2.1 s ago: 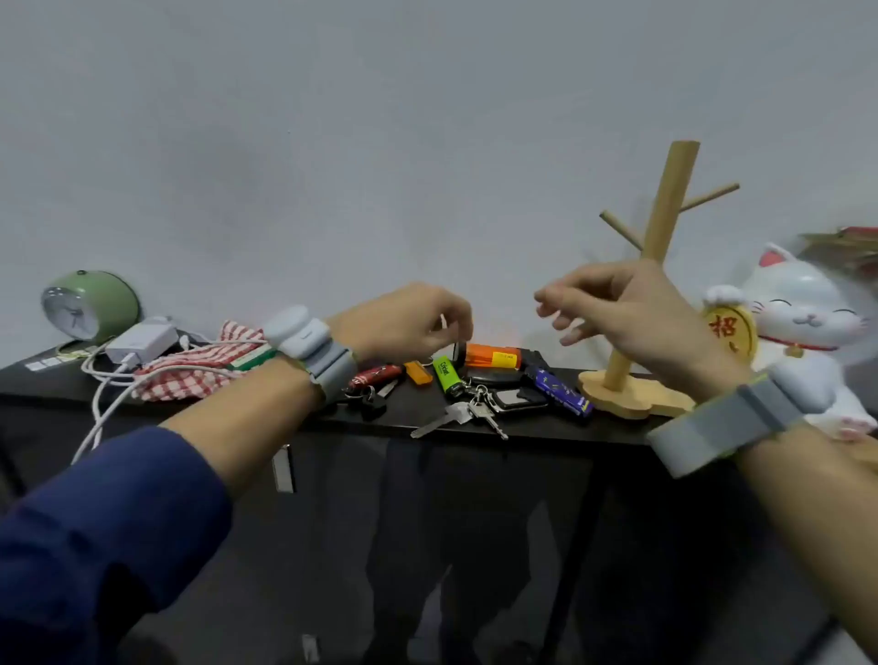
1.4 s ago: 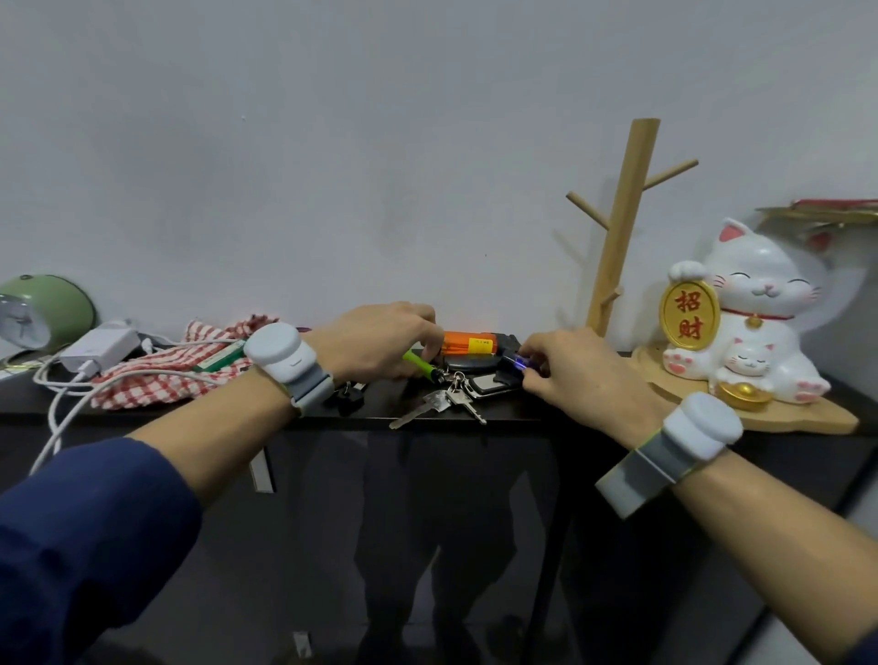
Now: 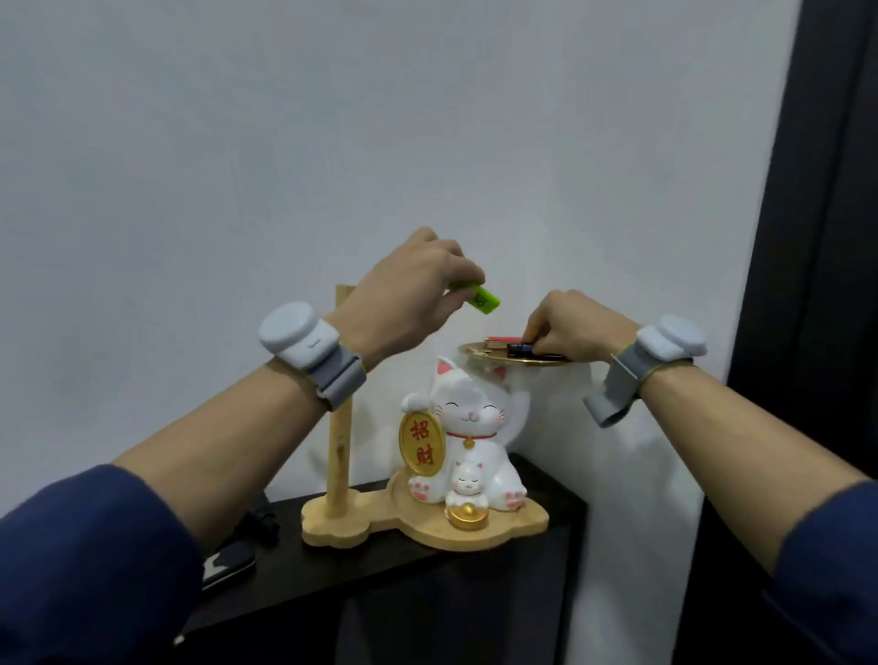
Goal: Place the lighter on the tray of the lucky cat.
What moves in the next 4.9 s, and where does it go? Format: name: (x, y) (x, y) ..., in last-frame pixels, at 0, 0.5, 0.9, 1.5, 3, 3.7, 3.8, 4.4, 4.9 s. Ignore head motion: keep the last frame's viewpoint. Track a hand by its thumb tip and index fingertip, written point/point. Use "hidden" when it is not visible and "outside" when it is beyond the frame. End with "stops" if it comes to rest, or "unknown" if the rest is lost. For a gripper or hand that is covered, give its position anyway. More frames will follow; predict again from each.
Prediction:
lime green lighter: (480, 298) (505, 315) (543, 350) (523, 354) (523, 354) (523, 354) (523, 354) (523, 354) hidden
red patterned lighter: hidden hidden hidden hidden outside (25, 387) (73, 364) (421, 274) (498, 319)
small amber lighter: hidden hidden hidden hidden (32, 571) (138, 420) (189, 372) (533, 328) (521, 353)
left hand: (475, 283)/(483, 277) (498, 299)/(501, 299) (535, 345)/(536, 343) (496, 277)/(481, 300) outside (67, 370)/(46, 337) (101, 353)/(75, 322) (431, 272)/(404, 252) (508, 314)/(496, 293)
right hand: (538, 344)/(528, 350) (522, 337)/(518, 342) (552, 315)/(551, 330) (498, 284)/(508, 301) (23, 581)/(64, 553) (152, 426)/(156, 409) (199, 389)/(197, 374) (554, 331)/(543, 327) (525, 350)/(527, 352)

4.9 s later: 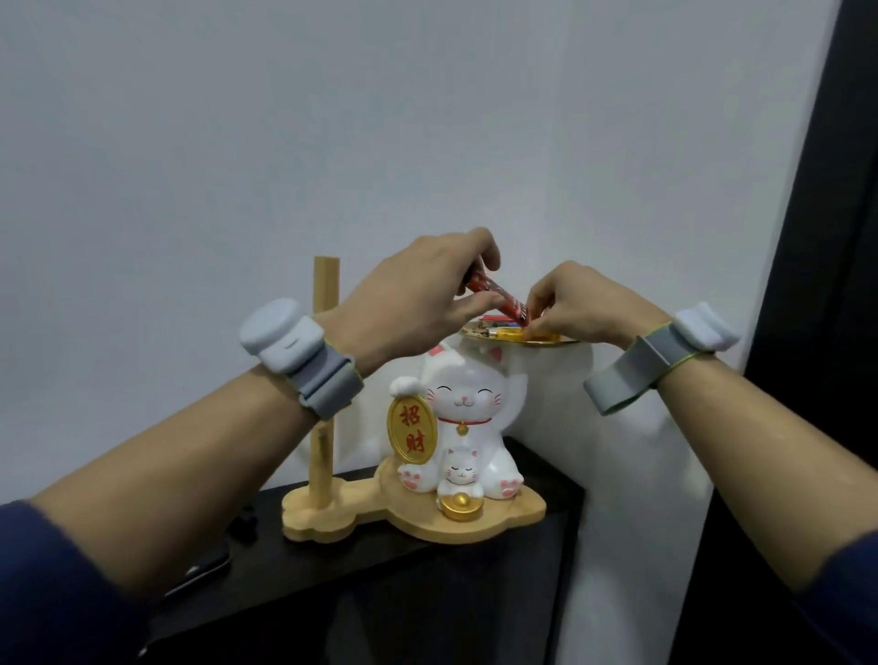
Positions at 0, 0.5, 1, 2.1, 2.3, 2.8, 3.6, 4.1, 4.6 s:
red patterned lighter: (497, 296) (545, 331) (540, 337) hidden hidden hidden hidden hidden (509, 335)
dark green lighter: hidden hidden hidden outside outside outside outside (233, 196) (501, 292)
translucent red lighter: outside outside outside outside outside outside outside (360, 288) (564, 306)
left hand: (507, 291)/(494, 267) (550, 319)/(532, 317) (544, 317)/(518, 339) outside outside outside outside (201, 193)/(249, 165) (458, 276)/(486, 267)
right hand: (523, 331)/(525, 332) (555, 291)/(560, 301) (549, 300)/(565, 317) outside/(5, 434) outside outside outside (389, 296)/(383, 273) (550, 297)/(543, 290)

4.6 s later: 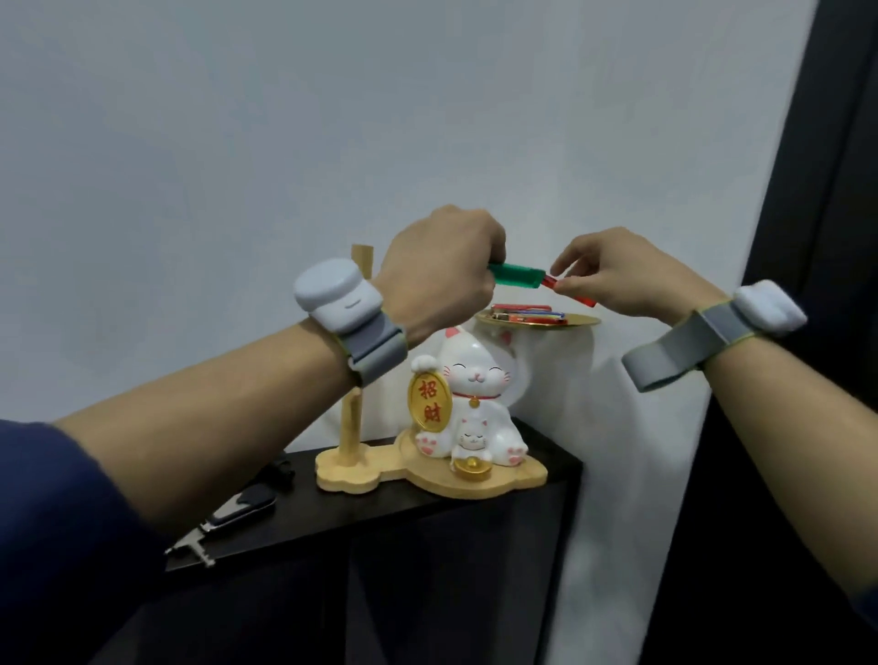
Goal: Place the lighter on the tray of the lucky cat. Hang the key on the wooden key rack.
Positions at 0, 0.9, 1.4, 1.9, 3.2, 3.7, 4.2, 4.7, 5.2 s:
dark green lighter: (513, 276) (532, 278) (543, 307) (536, 310) stops
translucent red lighter: (568, 291) (538, 319) stops
silver keys with black and silver fob: (217, 524) hidden hidden hidden (190, 535) (193, 532) (276, 505) (353, 431) (346, 432)
left hand: (477, 261)/(501, 255) (507, 282)/(516, 279) (520, 304)/(531, 301) (528, 300)/(524, 289) (95, 480)/(87, 461) (103, 475)/(93, 461) (98, 474)/(81, 483) (87, 474)/(72, 490) (84, 475)/(75, 493)
right hand: (555, 283)/(550, 277) (577, 276)/(546, 274) (587, 291)/(565, 297) (551, 286)/(533, 274) (206, 510)/(186, 497) (208, 504)/(204, 514) (288, 449)/(284, 458) (362, 383)/(353, 387) (350, 378)/(342, 381)

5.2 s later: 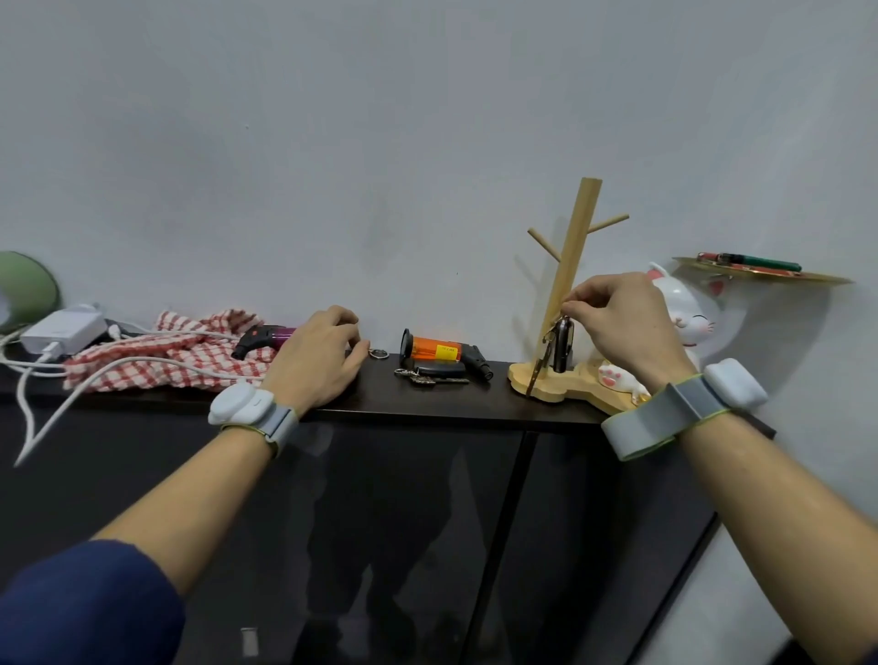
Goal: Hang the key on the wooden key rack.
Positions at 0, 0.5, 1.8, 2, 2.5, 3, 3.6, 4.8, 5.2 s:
black car key fob: (438, 370) (438, 370) (416, 376) (421, 375) (417, 383) (456, 377) (520, 265) (523, 275) (530, 280)
right hand: (567, 300)/(559, 301) (564, 301)/(555, 307) (430, 368)/(405, 364) (434, 366)/(409, 367) (413, 359)/(418, 365) (456, 322)/(457, 336) (532, 216)/(533, 224) (543, 221)/(539, 227) (489, 229)/(515, 249)

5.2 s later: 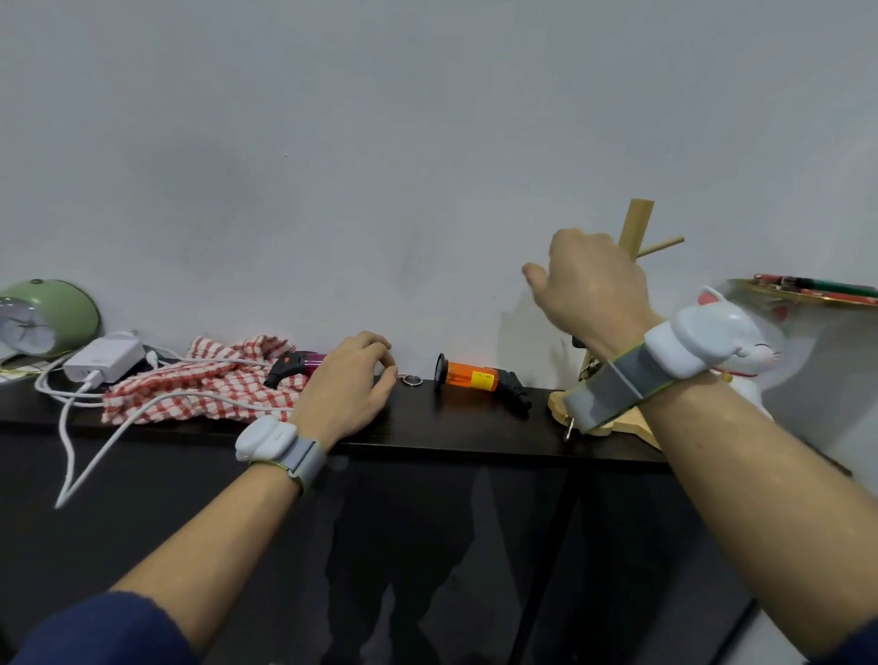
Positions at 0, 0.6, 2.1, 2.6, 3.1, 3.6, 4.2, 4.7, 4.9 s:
keychain with rectangular tag: (410, 380) hidden hidden hidden (400, 375) (387, 367) (391, 369) (387, 368) (385, 359)
left hand: (393, 365)/(390, 372) (389, 365)/(388, 368) (388, 364)/(388, 367) (390, 363)/(390, 366) (383, 363)/(390, 365) (370, 363)/(386, 349) (368, 362)/(385, 337) stops
right hand: (536, 256)/(564, 276) (410, 387)/(414, 378) (409, 377)/(425, 381) (450, 348)/(454, 349) (420, 374)/(402, 365) (399, 375)/(399, 370) (408, 385)/(420, 382) (405, 377)/(403, 380) (401, 379)/(407, 384)

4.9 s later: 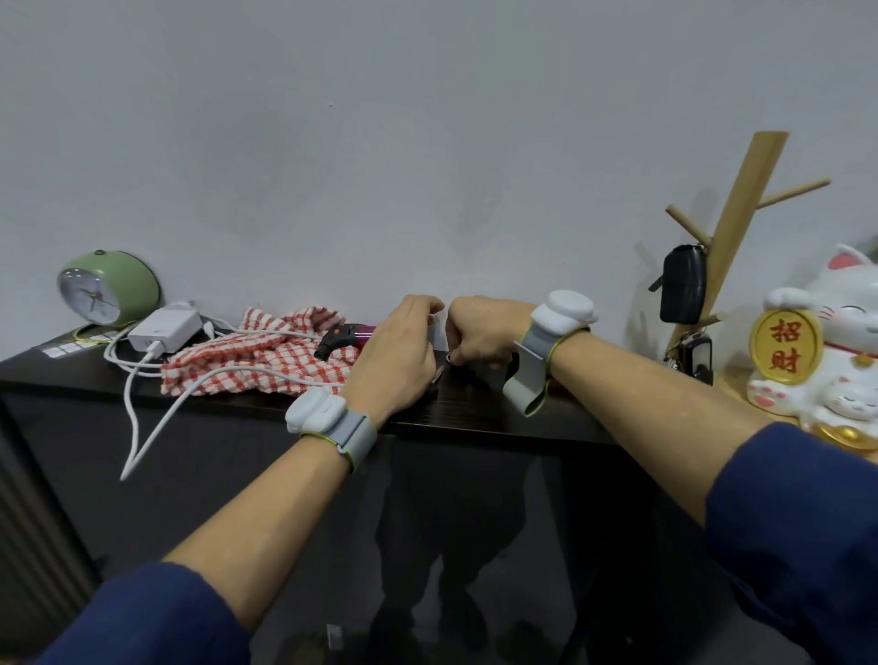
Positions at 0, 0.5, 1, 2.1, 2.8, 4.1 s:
keychain with rectangular tag: (439, 333) (454, 336) (470, 338) (770, 252) (757, 277) (731, 271)
left hand: (421, 338)/(436, 303) (417, 339)/(435, 301) (419, 340)/(437, 302) (435, 350)/(443, 342) (435, 346)/(441, 337) (388, 330)/(396, 307)
right hand: (456, 354)/(462, 360) (445, 351)/(471, 343) (467, 295)/(487, 300) (847, 173)/(827, 178) (814, 210)/(791, 212) (411, 378)/(416, 383)

